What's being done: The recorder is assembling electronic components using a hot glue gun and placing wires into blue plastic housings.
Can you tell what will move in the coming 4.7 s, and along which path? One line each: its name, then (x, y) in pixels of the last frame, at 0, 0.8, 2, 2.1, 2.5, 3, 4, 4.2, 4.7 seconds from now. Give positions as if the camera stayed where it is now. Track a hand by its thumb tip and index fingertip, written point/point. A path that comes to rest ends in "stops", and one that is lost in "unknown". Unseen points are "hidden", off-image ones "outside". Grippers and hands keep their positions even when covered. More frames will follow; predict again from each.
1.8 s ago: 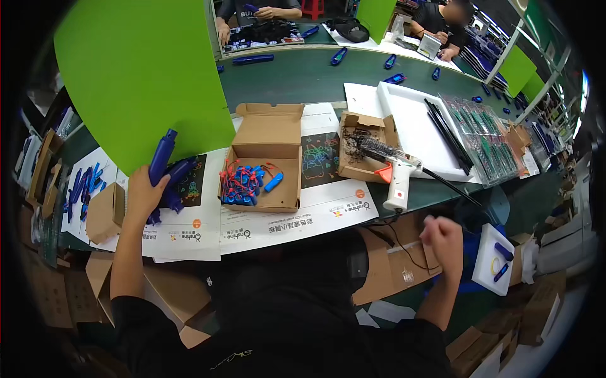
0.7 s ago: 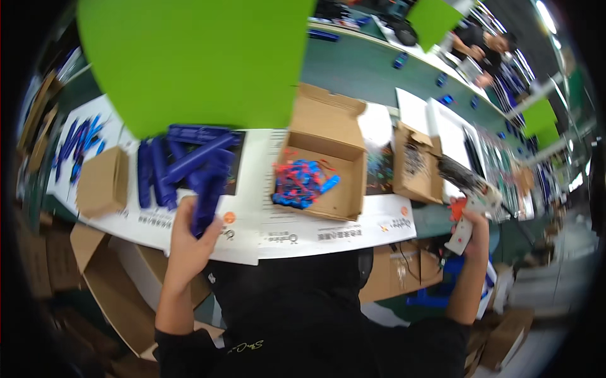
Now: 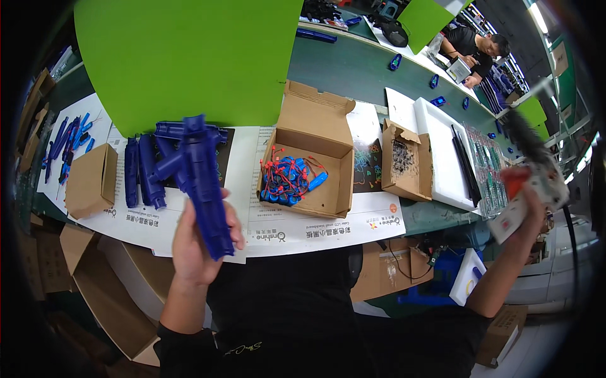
dark blue plastic housing: (205, 187) (286, 188) (292, 189) (293, 188) (293, 189) (164, 172) (223, 185) (236, 182) (238, 180)
white hot glue gun: (537, 172) (409, 195) (414, 189) (417, 187) (417, 186) (480, 155) (430, 174) stops
light blue battery with wires: (317, 180) (317, 180) (317, 180) (317, 180) (317, 180) (317, 180) (314, 179) (329, 173) (234, 172)
left hand: (187, 195)/(228, 188) (263, 189)/(300, 196) (270, 192)/(300, 200) (271, 193)/(301, 200) (274, 194)/(297, 201) (156, 188)/(195, 173) (205, 186)/(237, 187) (214, 186)/(246, 187) (220, 187)/(244, 191)
right hand: (533, 192)/(528, 172) (400, 240)/(393, 222) (400, 235)/(394, 218) (401, 232)/(395, 216) (404, 228)/(396, 208) (477, 188)/(458, 165) (327, 193)/(328, 187) (335, 175)/(334, 166) (241, 156)/(239, 154)

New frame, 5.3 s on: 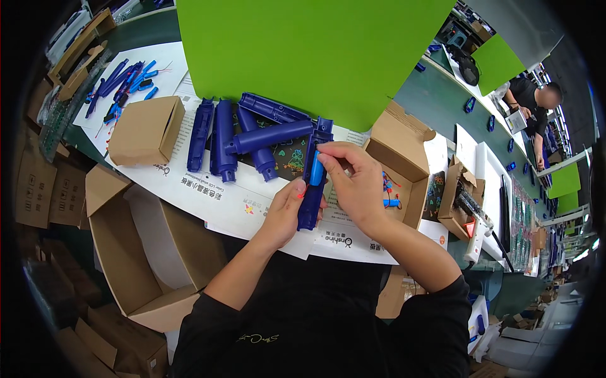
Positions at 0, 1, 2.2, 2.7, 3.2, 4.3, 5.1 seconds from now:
dark blue plastic housing: (313, 176) (305, 181) (372, 192) (435, 95) (442, 110) stops
dark blue plastic housing: (270, 136) (270, 136) (270, 136) (270, 136) (268, 119) (333, 207) (306, 196)
white hot glue gun: (479, 216) (479, 216) (479, 216) (479, 216) (479, 216) (479, 216) (491, 210)
light blue battery with wires: (316, 169) (305, 174) (381, 188) (439, 90) (445, 105) stops
left hand: (300, 180)/(321, 186) (312, 184)/(322, 187) (367, 200)/(367, 206) (284, 161)/(283, 135) (278, 143)/(274, 103) (327, 210)/(338, 188) (290, 181)/(318, 179)
right hand: (323, 159)/(321, 151) (362, 175)/(356, 163) (420, 170)/(392, 160) (447, 79)/(438, 80) (456, 118)/(448, 124) (491, 251)/(485, 257) (481, 245)/(480, 231)

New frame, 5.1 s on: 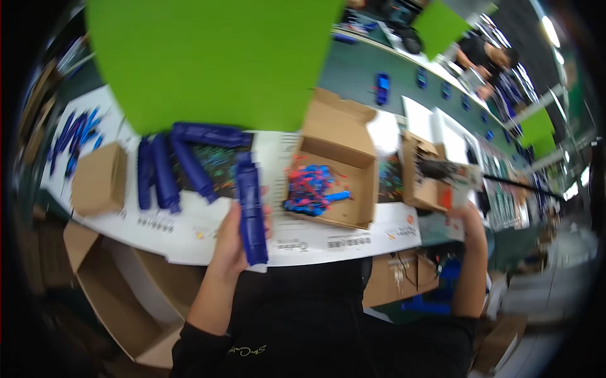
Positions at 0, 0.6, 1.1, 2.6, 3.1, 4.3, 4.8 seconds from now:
dark blue plastic housing: (251, 209) (263, 205) (265, 206) (242, 205) (240, 203) (252, 197) (259, 204)
white hot glue gun: (458, 176) (383, 197) (364, 220) (401, 170) (446, 182) (451, 187) (451, 187)
light blue battery with wires: (336, 197) (336, 197) (336, 197) (336, 197) (336, 197) (349, 196) (255, 197)
left hand: (230, 199)/(260, 189) (242, 196)/(276, 206) (248, 196)/(276, 206) (219, 205)/(251, 190) (218, 195)/(251, 182) (229, 193)/(260, 183) (237, 197)/(267, 199)
right hand: (455, 215)/(451, 200) (380, 253)/(363, 231) (363, 268)/(349, 251) (419, 216)/(406, 188) (455, 194)/(445, 203) (351, 195)/(345, 182) (260, 192)/(262, 180)

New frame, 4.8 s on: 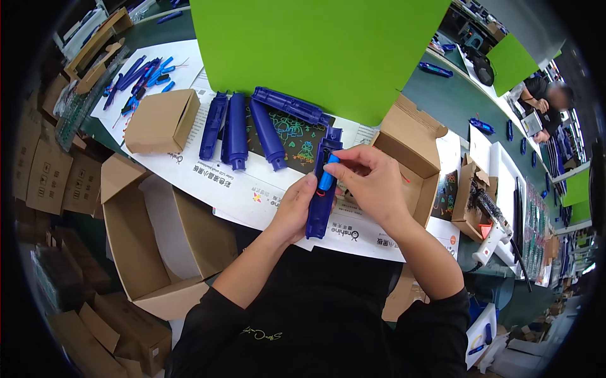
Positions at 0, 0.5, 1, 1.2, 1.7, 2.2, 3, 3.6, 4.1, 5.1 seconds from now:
dark blue plastic housing: (324, 184) (326, 184) (327, 185) (328, 189) (326, 190) (326, 192) (403, 135) (446, 92) stops
dark blue plastic housing: (292, 106) (292, 106) (292, 106) (292, 106) (292, 106) (292, 106) (292, 106) (304, 103) (319, 180) (297, 198)
light blue battery with wires: (329, 174) (343, 194) (327, 175) (326, 181) (322, 184) (326, 184) (404, 124) hidden hidden (450, 96)
left hand: (308, 171)/(333, 181) (313, 172)/(337, 176) (317, 173)/(336, 180) (317, 176)/(336, 186) (314, 181)/(333, 190) (324, 184)/(341, 185) (331, 154)/(338, 134) (299, 119)/(307, 93) (333, 168)/(325, 157) (313, 188)/(307, 177)
right hand: (333, 171)/(337, 161) (350, 182)/(345, 170) (333, 178)/(337, 165) (335, 181)/(336, 166) (330, 184)/(330, 167) (358, 168)/(351, 161) (424, 99)/(402, 103) (457, 86)/(456, 88) (472, 143)/(472, 137) (482, 143)/(481, 148)

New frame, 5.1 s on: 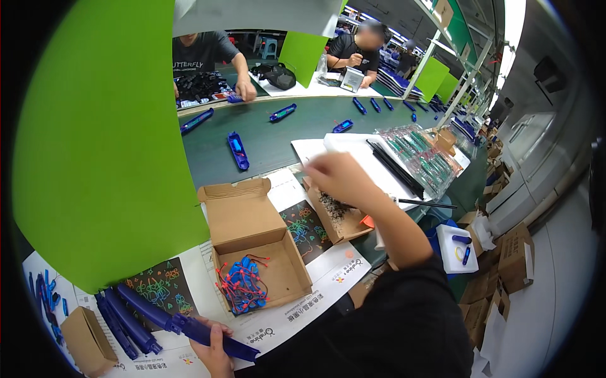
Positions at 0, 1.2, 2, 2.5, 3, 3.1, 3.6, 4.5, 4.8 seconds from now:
dark blue plastic housing: (210, 337) (221, 327) (222, 330) (224, 329) stops
white hot glue gun: (381, 208) (416, 181) (383, 239) (277, 301) (299, 311) (292, 302) (293, 305) (285, 315) (269, 301)
left hand: (212, 324)/(202, 316) (186, 318)/(206, 299) (190, 315)/(213, 296) (192, 311)/(218, 293) (192, 310)/(217, 293) (194, 310)/(219, 294) (193, 310)/(218, 293) (192, 311)/(217, 295) (195, 311)/(226, 304)
right hand: (308, 170)/(311, 173) (408, 217)/(399, 195) (409, 269)/(380, 242) (308, 327)/(292, 321) (328, 333)/(315, 328) (322, 328)/(309, 321) (325, 327)/(312, 322) (322, 327)/(309, 323) (307, 318)/(295, 308)

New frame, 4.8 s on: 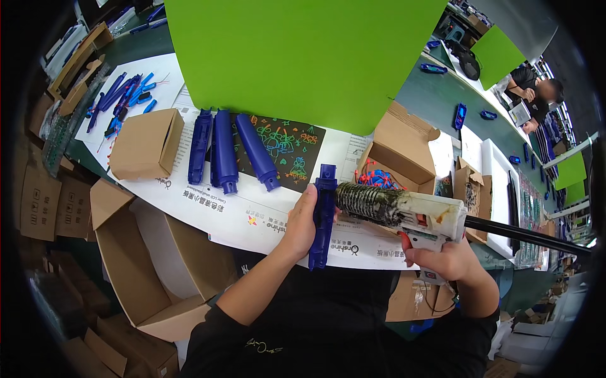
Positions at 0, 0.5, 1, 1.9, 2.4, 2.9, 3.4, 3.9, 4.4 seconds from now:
dark blue plastic housing: (323, 217) (318, 215) (304, 214) (315, 216) (308, 210) (308, 216) (312, 215) (352, 250) (337, 262)
white hot glue gun: (417, 212) (419, 216) (496, 228) (491, 234) stops
light blue battery with wires: hidden hidden hidden hidden hidden (401, 188) (459, 166) (387, 250) (366, 273)
left hand: (307, 182)/(335, 198) (296, 181)/(326, 186) (283, 181)/(316, 181) (293, 182)/(328, 183) (290, 176)/(323, 178) (291, 181)/(325, 184) (295, 181)/(327, 184) (376, 247)/(373, 224) (362, 273)/(358, 242)
right hand: (412, 256)/(408, 241) (420, 258)/(413, 234) (503, 235)/(489, 229) (499, 272)/(489, 286) (405, 184)/(400, 174) (404, 197)/(405, 186) (453, 172)/(458, 159) (389, 255)/(383, 254) (371, 285)/(375, 271)

